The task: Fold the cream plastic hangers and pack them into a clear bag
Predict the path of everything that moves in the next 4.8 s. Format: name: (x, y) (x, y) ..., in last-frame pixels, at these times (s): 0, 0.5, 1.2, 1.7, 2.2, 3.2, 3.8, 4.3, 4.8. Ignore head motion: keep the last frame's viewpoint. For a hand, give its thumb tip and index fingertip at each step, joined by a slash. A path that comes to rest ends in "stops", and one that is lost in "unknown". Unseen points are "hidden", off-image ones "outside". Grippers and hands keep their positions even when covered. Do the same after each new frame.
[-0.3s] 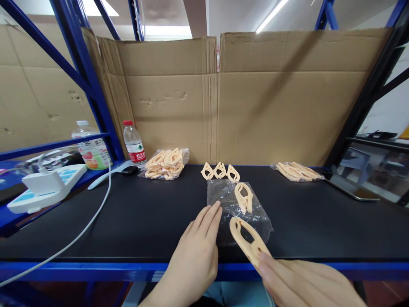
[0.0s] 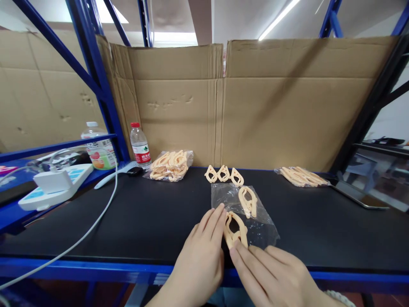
cream folded plastic hanger: (235, 231) (221, 197) stops
cream folded plastic hanger: (237, 177) (237, 177) (237, 177) (237, 177) (239, 176) (247, 175) (272, 206) (292, 236) (263, 242)
clear plastic bag: (244, 217) (240, 209) (241, 208) (241, 213) stops
left hand: (211, 246)/(227, 213) (211, 246)/(227, 212) (212, 245)/(227, 212) (211, 244)/(229, 212) (210, 245)/(228, 212) (213, 243)/(227, 215) (216, 242)/(229, 214) stops
right hand: (249, 263)/(232, 249) (229, 231)/(219, 214) (228, 237)/(219, 218) (246, 169)/(237, 169) (242, 173)/(235, 173) (253, 171)/(249, 173) (290, 232)/(273, 217) (326, 301)/(304, 266) (296, 303)/(268, 280)

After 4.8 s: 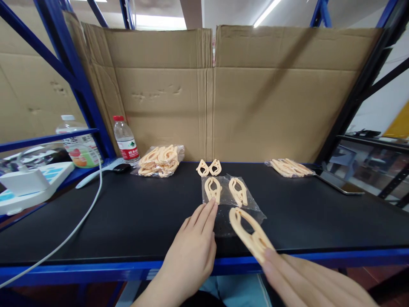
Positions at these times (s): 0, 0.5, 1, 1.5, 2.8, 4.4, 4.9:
cream folded plastic hanger: (251, 234) (214, 191) stops
cream folded plastic hanger: (215, 167) (215, 167) (215, 167) (215, 170) (249, 181) hidden (239, 191)
right hand: (282, 289)/(255, 270) (217, 217)/(210, 209) (229, 207)/(231, 214) (225, 165)/(213, 164) (265, 198)/(253, 189) unknown

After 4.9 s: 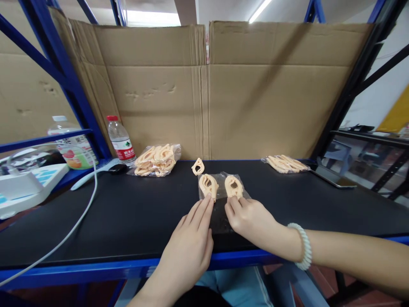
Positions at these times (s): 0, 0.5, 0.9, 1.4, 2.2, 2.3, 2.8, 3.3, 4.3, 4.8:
cream folded plastic hanger: (208, 187) (208, 187) (208, 187) (208, 187) (208, 187) (208, 187) (208, 187) (223, 192) (208, 191) (208, 191)
cream folded plastic hanger: (234, 188) (234, 183) (230, 181) (230, 181) (230, 181) (230, 181) (230, 181) (249, 199) (234, 189) (234, 189)
cream folded plastic hanger: (198, 167) (198, 167) (198, 167) (198, 168) (220, 164) (219, 164) (236, 170) (270, 188) (275, 215) (237, 217)
clear plastic bag: (224, 201) (225, 200) (227, 197) (227, 197) (227, 197) (227, 197) (230, 202) (237, 214) (231, 210) (230, 206)
left hand: (207, 229)/(216, 201) (208, 230)/(218, 203) (208, 230)/(217, 205) (206, 231)/(213, 204) (206, 230)/(213, 204) (206, 230)/(213, 204) (207, 229)/(214, 203) (208, 232)/(215, 208) (217, 231)/(226, 214) (205, 229)/(225, 203)
right hand: (236, 208)/(233, 211) (242, 198)/(238, 200) (228, 191)/(239, 198) (205, 164)/(195, 163) (224, 164)/(224, 162) (224, 164)/(224, 163) (253, 179)/(242, 178) (285, 212)/(273, 197) (314, 273)/(296, 241) (245, 246)/(230, 234)

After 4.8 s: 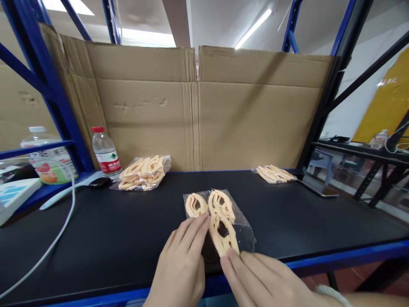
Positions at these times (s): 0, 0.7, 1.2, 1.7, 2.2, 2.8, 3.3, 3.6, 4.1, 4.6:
cream folded plastic hanger: (224, 236) (213, 207) hidden hidden hidden hidden hidden hidden hidden hidden
clear plastic bag: (218, 223) (216, 230) (217, 228) (212, 214) (211, 214) (210, 215) (213, 261) (209, 259) (179, 190) (144, 165)
left hand: (192, 252)/(213, 220) (183, 266)/(203, 243) (189, 257)/(197, 257) (186, 228)/(189, 227) (178, 233)/(194, 227) (194, 269)/(196, 237) (168, 295)/(188, 305) (161, 284)/(171, 299) (162, 167)/(161, 173) (141, 147)/(137, 147)
right hand: (233, 270)/(217, 256) (275, 252)/(249, 247) (254, 230)/(252, 236) (240, 213)/(246, 216) (236, 214)/(233, 215) (249, 246)/(232, 223) (264, 278)/(250, 280) (259, 255)/(256, 263) (192, 162)/(194, 168) (154, 145)/(159, 143)

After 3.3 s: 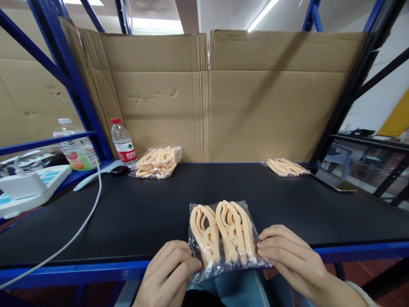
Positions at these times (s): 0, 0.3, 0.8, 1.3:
clear plastic bag: (225, 239) (222, 236) (191, 177) (157, 154)
left hand: (186, 263)/(203, 272) (180, 253)/(189, 265) (174, 155)/(174, 161) (154, 137)/(150, 137)
right hand: (272, 257)/(259, 257) (269, 236)/(266, 243) (202, 151)/(204, 157) (166, 135)/(170, 133)

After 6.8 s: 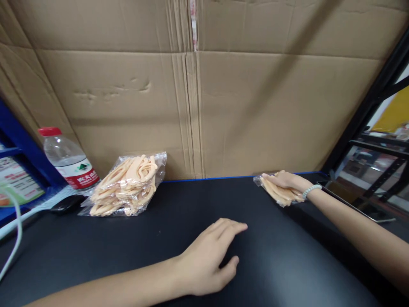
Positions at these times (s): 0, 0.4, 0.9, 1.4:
clear bag of cream hangers: (280, 189) (228, 224) (223, 246) (219, 190)
left hand: (233, 258)/(247, 229) (207, 201)/(204, 186) (204, 215)/(201, 214) (198, 179)/(199, 173)
right hand: (258, 176)/(270, 186) (238, 184)/(237, 182) (230, 218)/(234, 214) (235, 188)/(234, 177)

